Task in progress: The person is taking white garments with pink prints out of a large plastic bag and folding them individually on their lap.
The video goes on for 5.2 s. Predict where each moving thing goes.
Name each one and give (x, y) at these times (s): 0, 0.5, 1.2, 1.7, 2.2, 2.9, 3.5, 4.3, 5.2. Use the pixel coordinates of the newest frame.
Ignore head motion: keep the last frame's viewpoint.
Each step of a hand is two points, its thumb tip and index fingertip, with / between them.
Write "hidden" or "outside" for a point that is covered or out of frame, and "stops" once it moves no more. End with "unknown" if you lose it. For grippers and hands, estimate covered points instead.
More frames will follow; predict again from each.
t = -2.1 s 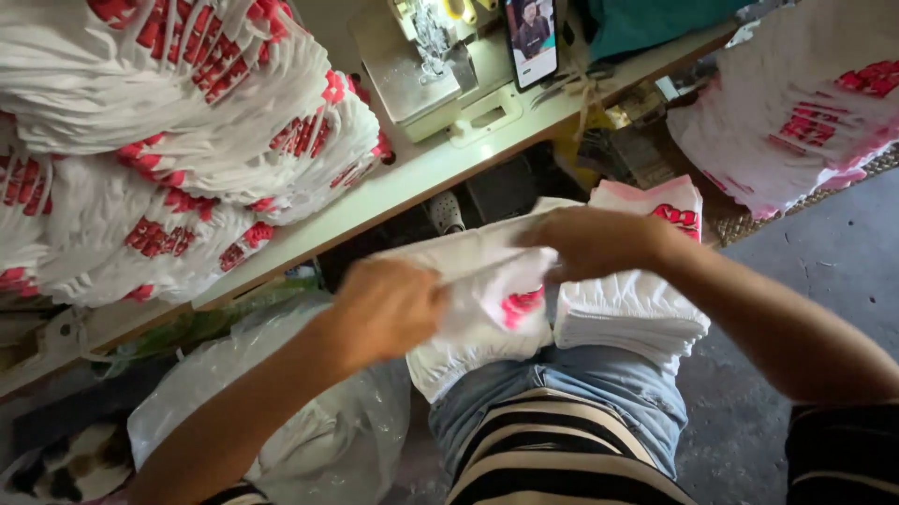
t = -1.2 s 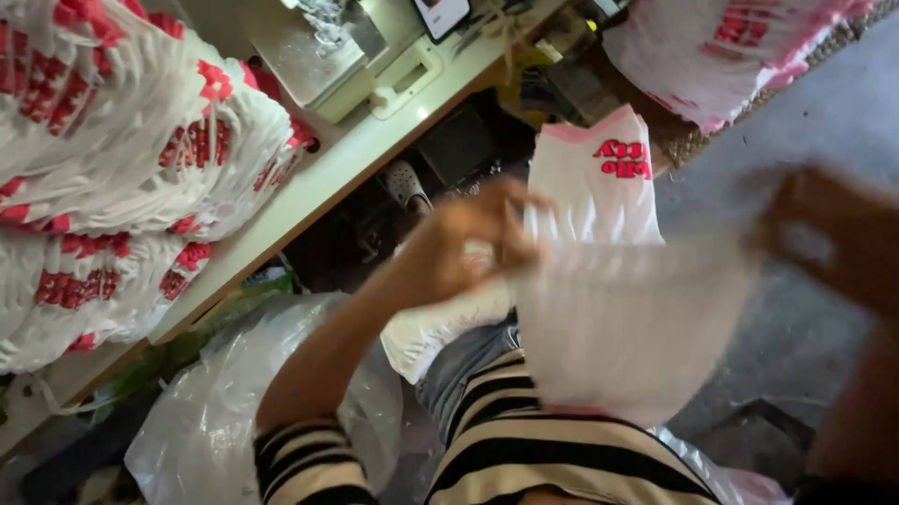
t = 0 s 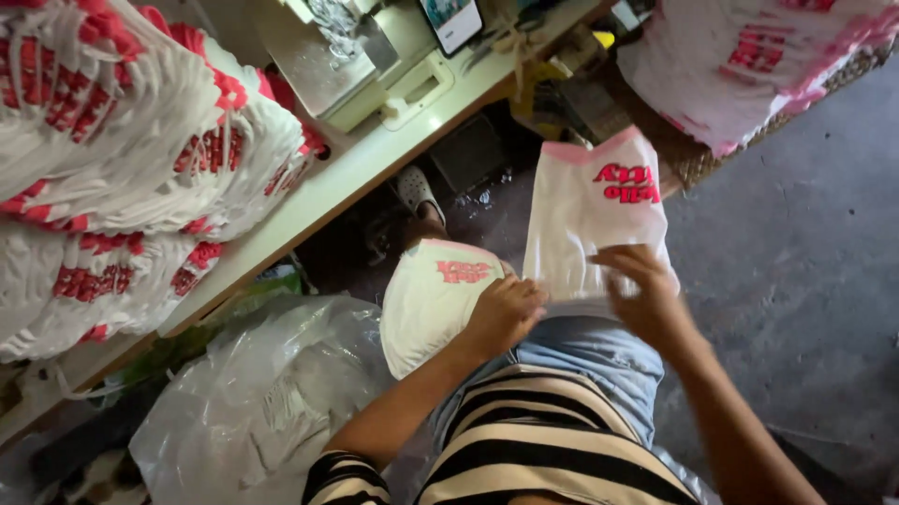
white garment with pink print: (597, 217) (609, 246) (604, 253) (608, 248) (610, 249) (786, 86) outside outside hidden
stack of folded white garments: (597, 227) (597, 227) (604, 242) (609, 225) (614, 226) outside outside outside outside
left hand: (543, 309)/(543, 300) (644, 183)/(658, 146) (645, 183)/(618, 189) (609, 185)/(590, 209) (608, 183)/(580, 202) (691, 53)/(677, 11) outside outside (457, 351)/(450, 317)
right hand: (613, 285)/(596, 264) (552, 344)/(552, 283) (565, 352)/(561, 290) (622, 345)/(607, 330) (620, 305)/(593, 312) (808, 147)/(843, 138) outside outside (694, 236)/(688, 215)

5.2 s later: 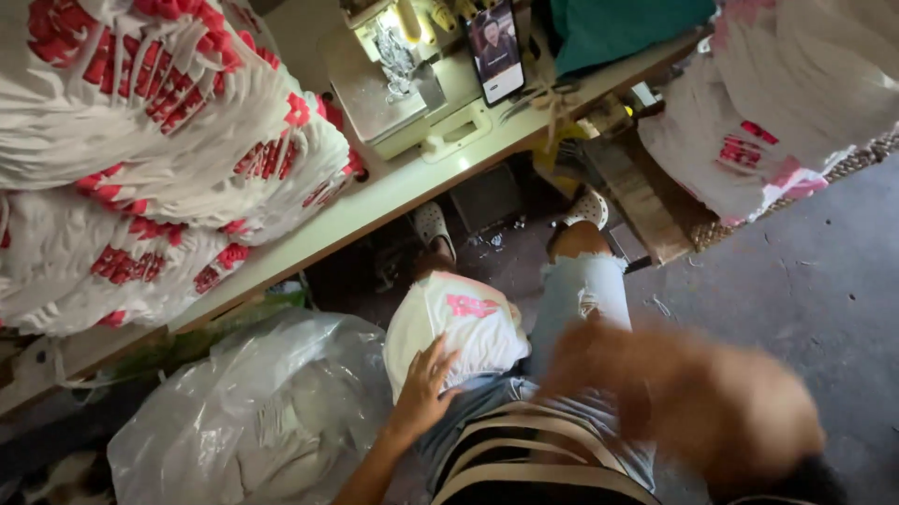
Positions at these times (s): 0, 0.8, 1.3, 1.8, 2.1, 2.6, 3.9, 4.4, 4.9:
white garment with pink print: (455, 330) (450, 328) (509, 295) (558, 176) (548, 157) (541, 320) (561, 326) (503, 335) (503, 335)
white garment with pink print: hidden hidden hidden (407, 357) (407, 357) (407, 357) (407, 357) (407, 357) (377, 346)
left hand: (460, 388)/(459, 352) (432, 362)/(425, 354) (442, 287)/(477, 272) (461, 271)/(451, 283) (446, 246)/(438, 256) (495, 321)/(475, 313) (520, 373)/(525, 368) (439, 380)/(442, 372) (434, 371)/(429, 370)
right hand: (707, 297)/(703, 277) (449, 358)/(450, 355) (512, 286)/(508, 265) (582, 303)/(569, 265) (581, 290)/(578, 245) (626, 259)/(624, 286) (657, 379)/(629, 370) (467, 380)/(454, 359) (445, 379)/(445, 364)

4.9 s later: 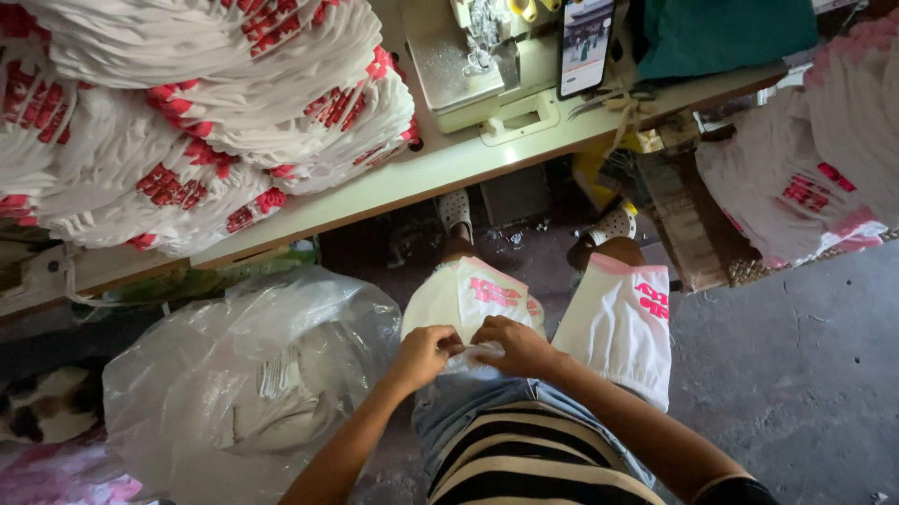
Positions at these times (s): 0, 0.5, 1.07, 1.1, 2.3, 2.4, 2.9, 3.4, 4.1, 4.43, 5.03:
white garment with pink print: (468, 311) (483, 286) (522, 384) (515, 361) (647, 258) (627, 272) (686, 321) (638, 308) (622, 319) stops
stack of inside-out white garments: (468, 316) (468, 316) (468, 316) (468, 316) (468, 316) (468, 316) (468, 316) (468, 316) (468, 316) (462, 297) (460, 296)
white garment with pink print: hidden hidden hidden hidden (492, 313) (492, 313) (492, 313) (492, 313) (492, 313) (464, 304) (462, 302)
left hand: (464, 351)/(459, 349) (449, 291)/(454, 281) (467, 314)/(497, 315) (485, 316)/(509, 318) (569, 307)/(554, 291) (543, 295)/(534, 283) (620, 281)/(624, 273) (554, 361)/(558, 362) (466, 343)/(470, 344) (425, 314)/(411, 325) (414, 304)/(409, 304)
right hand: (477, 361)/(478, 346) (513, 287)/(510, 268) (586, 413)/(544, 376) (587, 370)/(558, 337) (738, 316)/(711, 319) (778, 332)/(738, 316) (784, 311)/(794, 305) (675, 406)/(669, 392) (488, 348)/(486, 335) (510, 303)/(518, 289) (517, 278)/(523, 254)

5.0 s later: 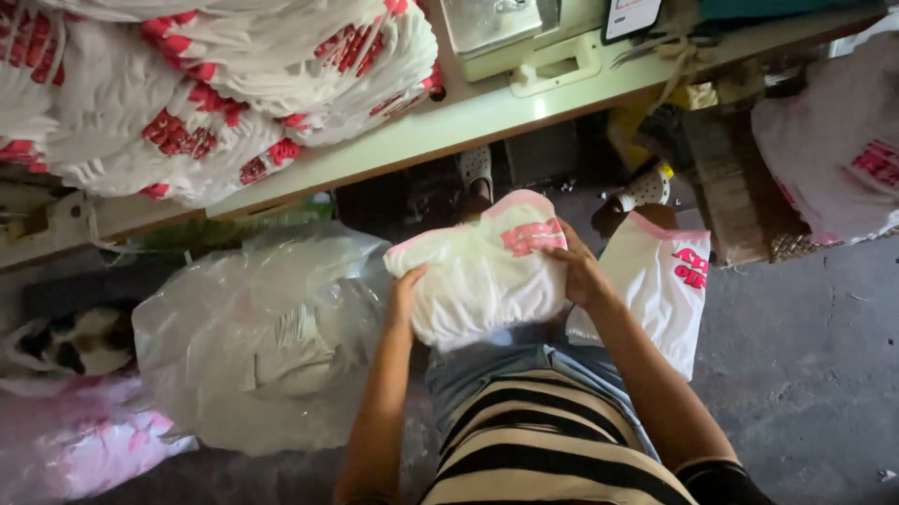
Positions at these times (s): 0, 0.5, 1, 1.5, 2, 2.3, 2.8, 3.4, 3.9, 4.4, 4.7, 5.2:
stack of inside-out white garments: (480, 274) (477, 267) (477, 279) (499, 290) stops
white garment with pink print: (480, 268) (477, 263) (478, 276) (485, 278) (579, 248) (662, 393) (638, 302) (753, 387) (811, 395) outside (763, 291) (705, 300)
left hand: (430, 264)/(425, 264) (436, 268)/(426, 269) (479, 349)/(468, 328) (465, 315)/(460, 311) (502, 238)/(536, 217) (516, 236)/(514, 234) (539, 238)/(514, 232) (595, 329)/(567, 312) (598, 328)/(595, 312) (653, 297)/(658, 290) (582, 338)/(576, 335) (598, 324)/(579, 304)
right hand: (540, 243)/(547, 217) (515, 262)/(522, 263) (512, 322)/(507, 298) (487, 324)/(485, 306) (537, 255)/(526, 224) (599, 334)/(578, 282) (640, 284)/(641, 229) (777, 293)/(762, 307) (839, 411)/(842, 377) (843, 344)/(843, 352) (700, 382)/(691, 373) (688, 356)/(707, 349)

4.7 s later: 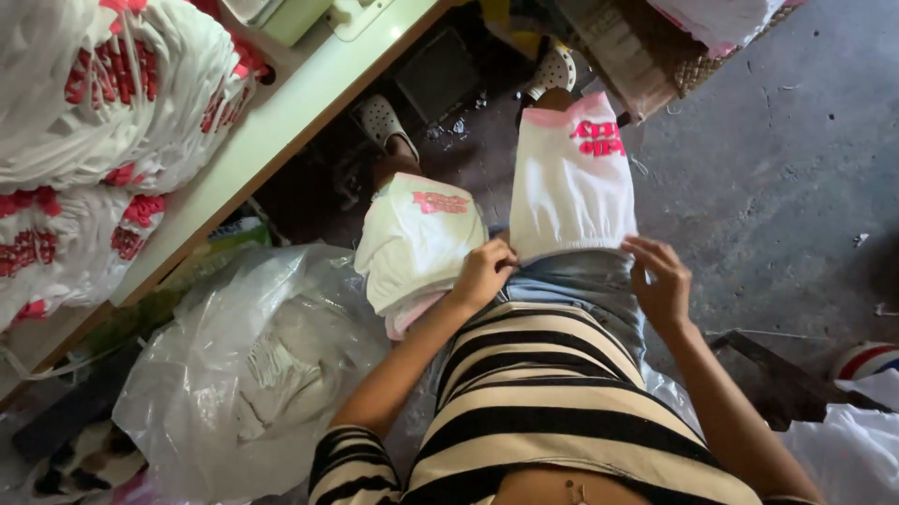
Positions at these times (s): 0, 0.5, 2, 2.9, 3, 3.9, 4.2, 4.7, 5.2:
white garment with pink print: (572, 182) (532, 216) (441, 321) (441, 321) (441, 321) (441, 321) (441, 321) (441, 321) hidden
white garment with pink print: (419, 238) (419, 238) (400, 238) (480, 232) (456, 279) (455, 23) (444, 301) (509, 172) (658, 172)
left hand: (520, 261)/(513, 261) (534, 239)/(513, 226) (405, 301)/(401, 290) (396, 170)/(395, 178) (403, 176)/(377, 191) (401, 181)/(379, 172) (462, 246)/(431, 257) (424, 225)/(414, 213) (558, 140)/(547, 128)
right hand: (641, 253)/(629, 249) (625, 233)/(643, 216) (419, 293)/(420, 280) (495, 166)/(489, 148) (515, 245)/(493, 213) (509, 135)/(525, 62) (513, 210)/(484, 208) (756, 173)/(703, 157) (769, 88)/(781, 91)

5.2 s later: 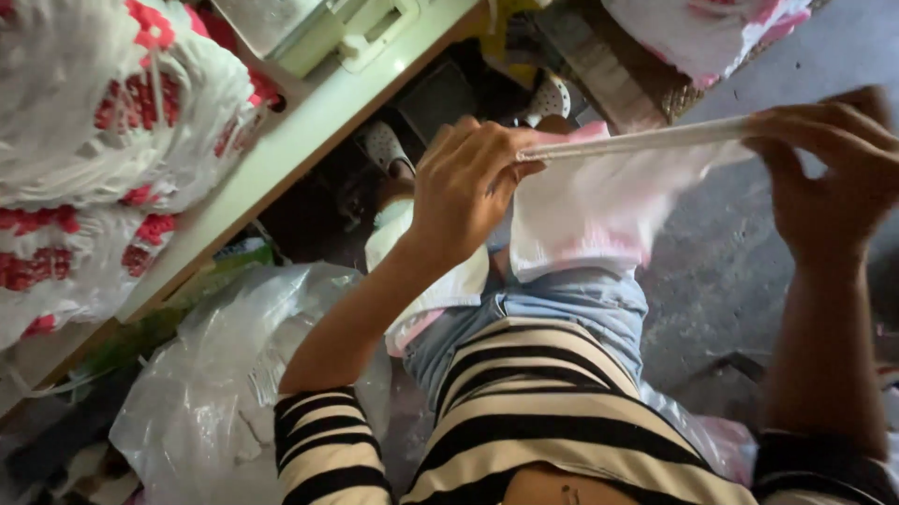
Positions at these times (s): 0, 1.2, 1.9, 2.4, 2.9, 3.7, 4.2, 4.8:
white garment with pink print: (604, 194) (449, 296) (449, 296) (449, 296) (449, 296) (449, 296) (449, 296) hidden
white garment with pink print: (428, 281) (402, 261) (462, 198) (469, 85) (455, 231) (596, 253) (610, 108) (551, 192)
left hand: (541, 165)/(529, 155) (401, 310)/(397, 309) (395, 203)/(405, 201) (400, 235)/(390, 241) (405, 250)/(389, 254) (459, 268)/(451, 249) (532, 201)/(533, 197) (434, 300)/(427, 289)
right hand: (732, 118)/(743, 121) (419, 311)/(419, 297) (457, 206)/(454, 189) (524, 177)/(505, 128) (531, 235)/(499, 198) (744, 222)/(709, 190) (730, 160)/(729, 166) (608, 231)/(577, 223)

